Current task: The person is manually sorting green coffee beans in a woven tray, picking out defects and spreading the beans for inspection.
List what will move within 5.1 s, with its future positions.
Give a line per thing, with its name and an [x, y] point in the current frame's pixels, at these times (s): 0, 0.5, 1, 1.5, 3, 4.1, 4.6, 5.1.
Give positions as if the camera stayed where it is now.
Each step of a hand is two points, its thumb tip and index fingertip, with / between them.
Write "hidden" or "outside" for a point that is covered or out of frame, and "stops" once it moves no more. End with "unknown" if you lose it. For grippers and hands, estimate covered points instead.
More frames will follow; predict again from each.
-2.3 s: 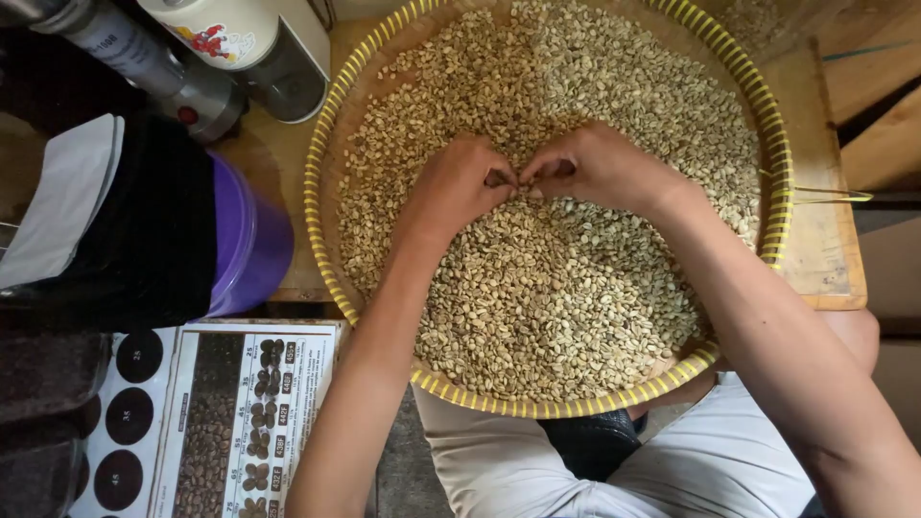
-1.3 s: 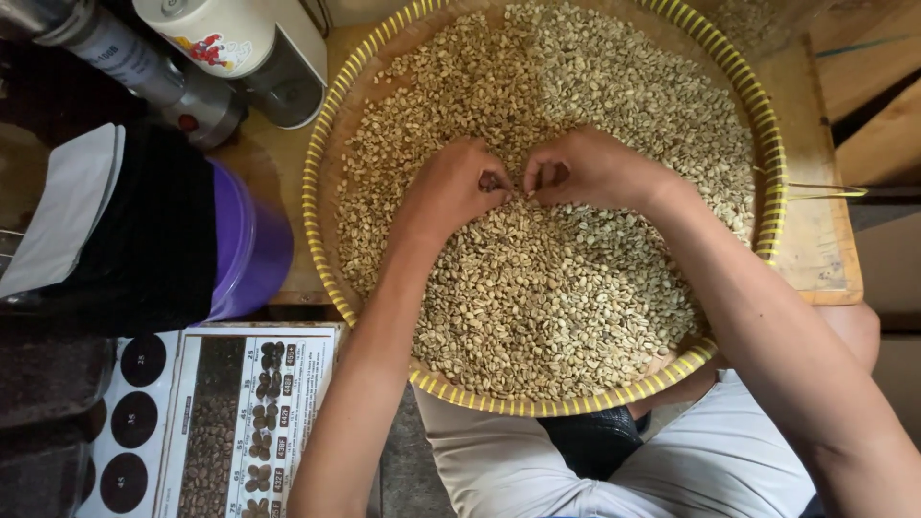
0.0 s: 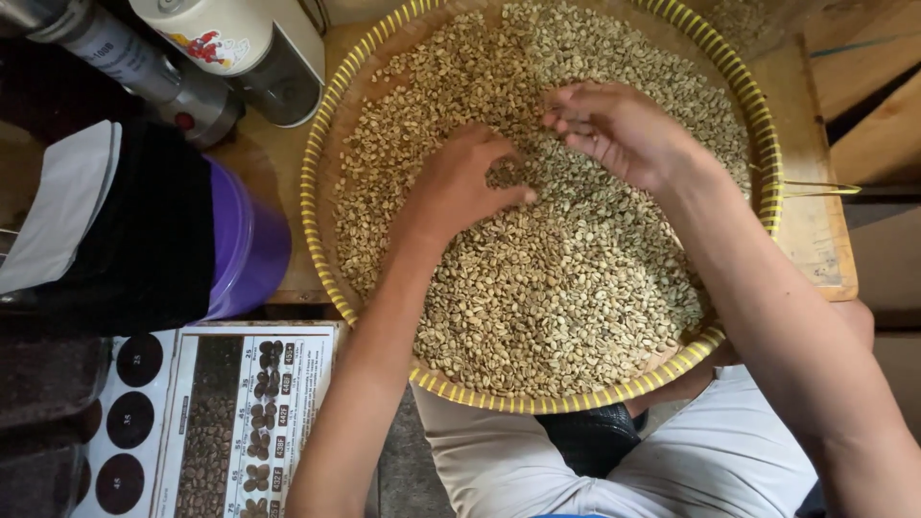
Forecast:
left hand: [534, 201]/[523, 169] [493, 172]/[506, 164] [495, 170]/[500, 161] [509, 185]/[510, 182] [496, 172]/[508, 159] [500, 182]/[502, 177] [486, 168]/[490, 167] [505, 190]/[507, 186]
right hand: [567, 103]/[546, 100] [540, 162]/[546, 166] [542, 201]/[531, 193] [543, 196]/[540, 184] [553, 170]/[545, 165] [561, 182]/[549, 178] [559, 181]/[539, 168] [555, 186]/[539, 185]

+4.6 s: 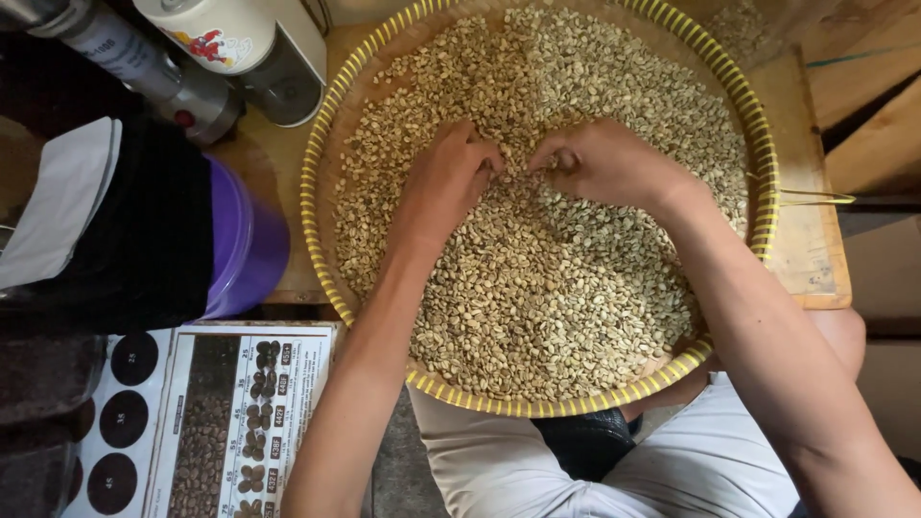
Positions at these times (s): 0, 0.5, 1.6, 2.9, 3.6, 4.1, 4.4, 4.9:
left hand: [485, 170]/[490, 169] [505, 192]/[506, 188] [484, 171]/[491, 168] [491, 187]/[486, 186] [493, 187]/[487, 183] [487, 182]/[492, 172] [514, 185]/[495, 180] [496, 183]/[499, 174]
right hand: [558, 184]/[539, 171] [554, 189]/[538, 187] [552, 167]/[532, 163] [531, 200]/[515, 191] [523, 204]/[527, 188] [549, 128]/[529, 143] [553, 109]/[578, 142] [542, 173]/[550, 177]

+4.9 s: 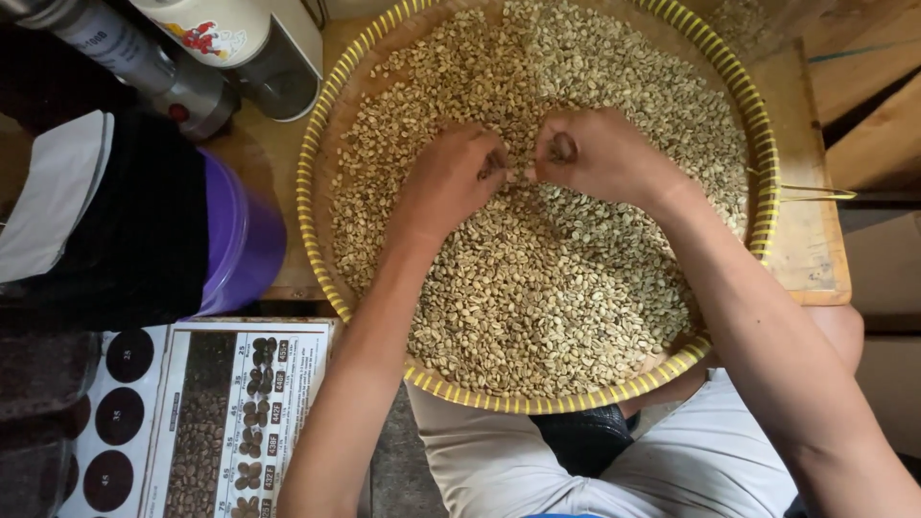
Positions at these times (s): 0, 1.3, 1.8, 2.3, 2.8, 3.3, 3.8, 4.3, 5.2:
left hand: [496, 177]/[499, 167] [476, 138]/[479, 126] [456, 135]/[440, 144] [475, 137]/[486, 129] [540, 252]/[518, 166] [454, 173]/[458, 138] [467, 187]/[471, 177] [474, 205]/[477, 198] [479, 212]/[481, 210]
right hand: [542, 167]/[550, 171] [503, 213]/[538, 198] [533, 146]/[529, 122] [544, 118]/[544, 123] [538, 131]/[541, 128] [533, 177]/[525, 170] [516, 232]/[506, 225] [524, 234]/[512, 226] [533, 144]/[507, 137]

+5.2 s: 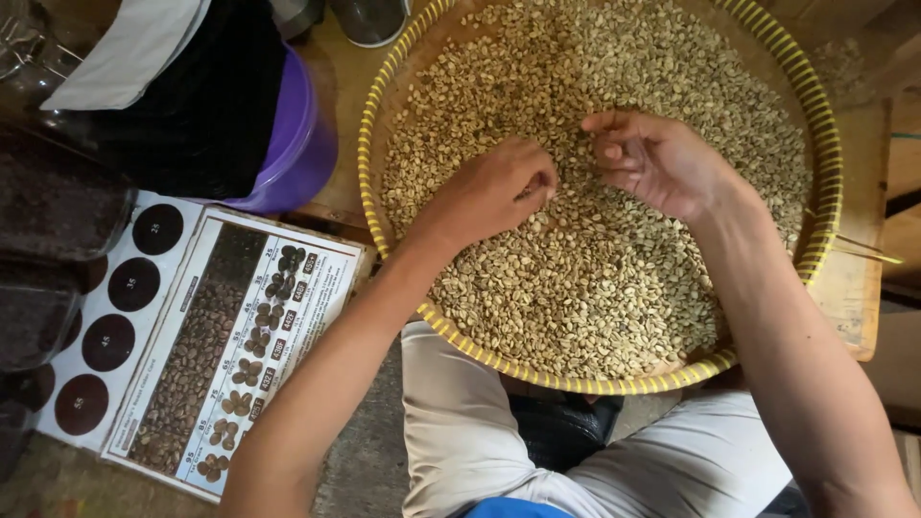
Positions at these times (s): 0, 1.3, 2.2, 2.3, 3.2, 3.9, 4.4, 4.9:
small handful of green coffee beans: hidden [592, 179] [618, 161] [607, 168] [583, 180] hidden hidden hidden
left hand: [539, 189]/[541, 189] [535, 152]/[552, 145] [539, 151]/[532, 146] [547, 147]/[544, 133] [557, 160]/[581, 150] [568, 206]/[565, 182] [571, 207]/[563, 178] [576, 205]/[568, 172]
right hand: [616, 135]/[590, 123] [590, 147]/[544, 158] [641, 88]/[569, 132] [646, 82]/[549, 139] [647, 77]/[530, 166] [604, 102]/[541, 194] [609, 95]/[542, 186] [602, 90]/[544, 178]

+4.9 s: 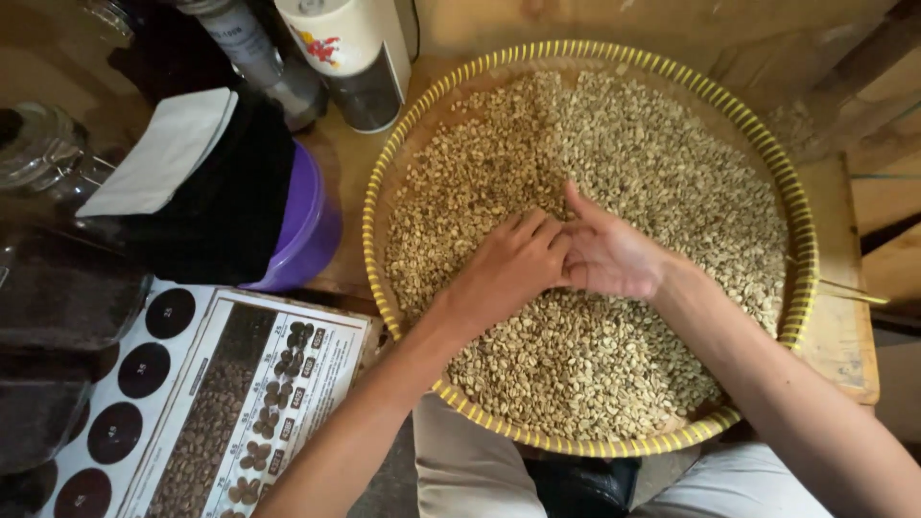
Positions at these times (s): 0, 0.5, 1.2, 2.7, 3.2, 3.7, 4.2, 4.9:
left hand: [566, 266]/[556, 238] [484, 200]/[480, 193] [495, 226]/[509, 221] [504, 225]/[512, 224] [503, 224]/[512, 221] [500, 225]/[513, 224] [534, 258]/[545, 253] [521, 235]/[531, 229]
right hand: [574, 172]/[533, 247] [577, 181]/[572, 202] [533, 261]/[527, 257] [527, 277]/[524, 265] [538, 276]/[530, 259] [593, 187]/[600, 206] [600, 173]/[612, 201] [652, 144]/[642, 147]

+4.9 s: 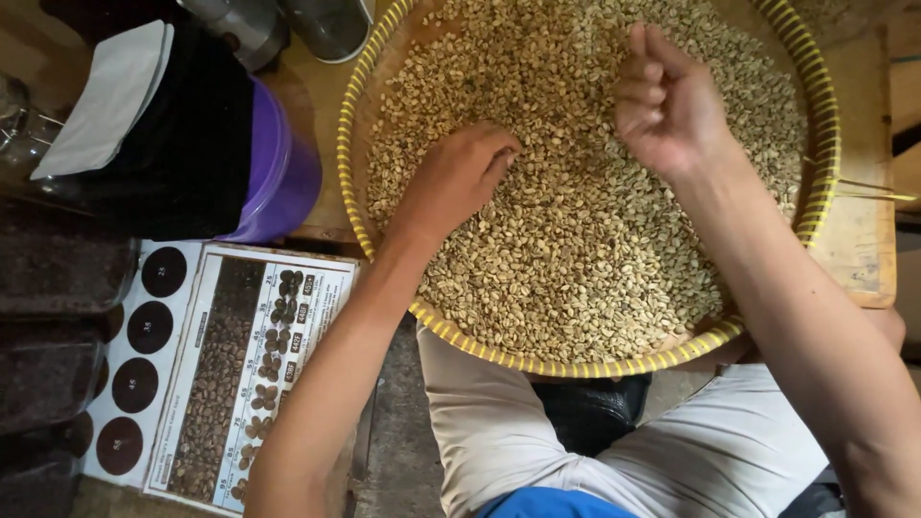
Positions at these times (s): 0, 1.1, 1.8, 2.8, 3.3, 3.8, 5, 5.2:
left hand: [505, 158]/[517, 150] [494, 161]/[510, 150] [512, 179]/[518, 170] [513, 179]/[519, 171] [514, 181]/[521, 173] [517, 181]/[523, 169] [527, 187]/[528, 182] [526, 175]/[522, 162]
right hand: [655, 28]/[642, 32] [571, 126]/[571, 118] [577, 181]/[560, 171] [584, 187]/[564, 176] [577, 185]/[561, 175] [569, 159]/[558, 169] [573, 147]/[568, 152] [565, 200]/[561, 192]

